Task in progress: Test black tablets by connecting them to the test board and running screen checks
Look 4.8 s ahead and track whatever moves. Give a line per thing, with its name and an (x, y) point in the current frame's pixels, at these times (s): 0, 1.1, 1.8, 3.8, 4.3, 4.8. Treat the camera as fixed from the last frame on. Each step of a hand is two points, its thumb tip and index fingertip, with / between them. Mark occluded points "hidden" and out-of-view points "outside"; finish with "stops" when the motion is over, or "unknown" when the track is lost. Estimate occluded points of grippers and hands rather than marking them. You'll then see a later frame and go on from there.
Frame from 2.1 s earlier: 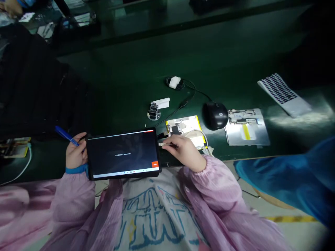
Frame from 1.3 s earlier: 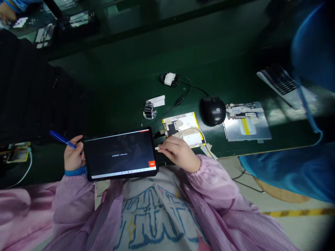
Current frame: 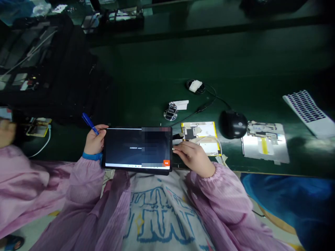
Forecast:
white USB cable: (209, 137) (210, 138) (214, 136) (211, 125) stops
right hand: (174, 150)/(172, 150) (174, 151)/(172, 151) (184, 140)/(182, 137) (169, 158)/(171, 156) (173, 154)/(173, 151) (173, 153)/(172, 153)

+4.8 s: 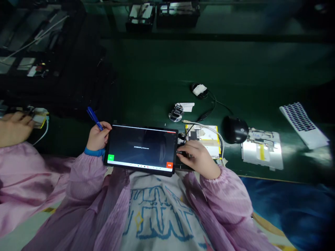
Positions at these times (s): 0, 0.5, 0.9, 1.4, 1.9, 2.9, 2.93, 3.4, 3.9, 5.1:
right hand: (178, 153)/(177, 153) (194, 131)/(195, 129) (114, 188)/(108, 168) (145, 173)/(144, 155) (148, 173)/(151, 167) (176, 169)/(183, 154) (175, 169)/(183, 154) (175, 166)/(180, 154) (175, 164)/(178, 151) (168, 175)/(172, 162)

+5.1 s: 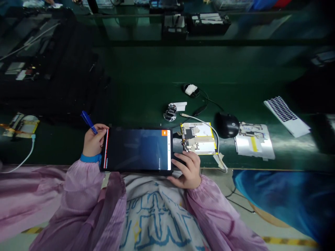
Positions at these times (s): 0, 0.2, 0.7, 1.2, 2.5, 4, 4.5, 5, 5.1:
black tablet: (137, 150) (137, 149) (137, 150) (136, 150) (135, 150) (131, 153) (136, 149) (137, 146) (139, 145)
blue pen: (90, 123) (89, 123) (90, 122) (89, 124) (88, 124) (51, 147) (78, 177) (72, 173) (75, 177)
left hand: (107, 130)/(107, 129) (107, 129)/(107, 129) (108, 129)/(107, 128) (107, 130)/(107, 129) (105, 130)/(106, 130) (89, 143)/(77, 138) (96, 164)/(101, 162) (91, 165)/(102, 166) (85, 175)/(109, 168)
right hand: (167, 175)/(170, 162) (167, 176)/(168, 165) (169, 179)/(167, 167) (189, 135)/(196, 122) (186, 145)/(183, 140) (170, 151)/(173, 153) (177, 155)/(166, 148) (155, 152)/(152, 144) (152, 153)/(150, 145)

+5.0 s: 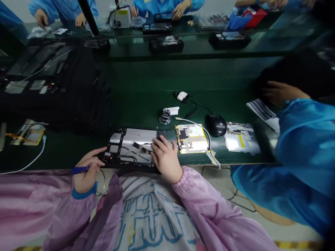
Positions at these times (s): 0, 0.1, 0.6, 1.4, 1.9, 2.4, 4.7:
blue pen: (81, 169) (86, 171) (119, 155) (134, 154) (132, 155) (103, 156) outside
left hand: (97, 163)/(106, 164) (94, 168)/(113, 165) (139, 151)/(144, 155) (151, 155)/(148, 159) (147, 153)/(143, 156) (112, 147)/(116, 143) outside
right hand: (153, 151)/(151, 144) (151, 152)/(149, 145) (170, 143)/(167, 149) (160, 130)/(161, 130) (152, 157)/(150, 156) (161, 157)/(167, 146) (146, 160)/(137, 149)

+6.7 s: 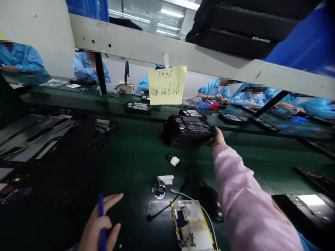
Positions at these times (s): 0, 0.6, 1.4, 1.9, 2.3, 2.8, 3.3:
blue pen: (102, 222) (105, 221) (96, 238) (102, 235) outside outside outside
black tablet: (194, 126) (180, 125) (134, 159) (124, 162) (141, 195) outside outside
black tablet: (194, 135) (180, 135) (135, 175) (130, 162) stops
left hand: (118, 222)/(112, 230) (115, 206)/(112, 209) (108, 222)/(105, 226) (113, 221)/(111, 223) unknown
right hand: (215, 128)/(206, 131) (202, 131)/(199, 132) (161, 165)/(159, 161) (145, 160)/(148, 156) (173, 200)/(175, 183) outside/(153, 226) (158, 217)/(149, 210)

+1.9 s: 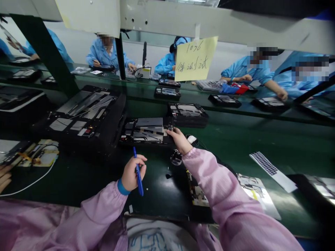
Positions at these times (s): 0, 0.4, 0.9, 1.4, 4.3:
blue pen: (138, 172) (124, 180) (109, 189) (106, 193) hidden
black tablet: (148, 131) (164, 153) (145, 193) (144, 195) (165, 186)
right hand: (166, 130)/(168, 128) (191, 155)/(193, 147) (172, 193)/(172, 178) (175, 173)/(168, 168) unknown

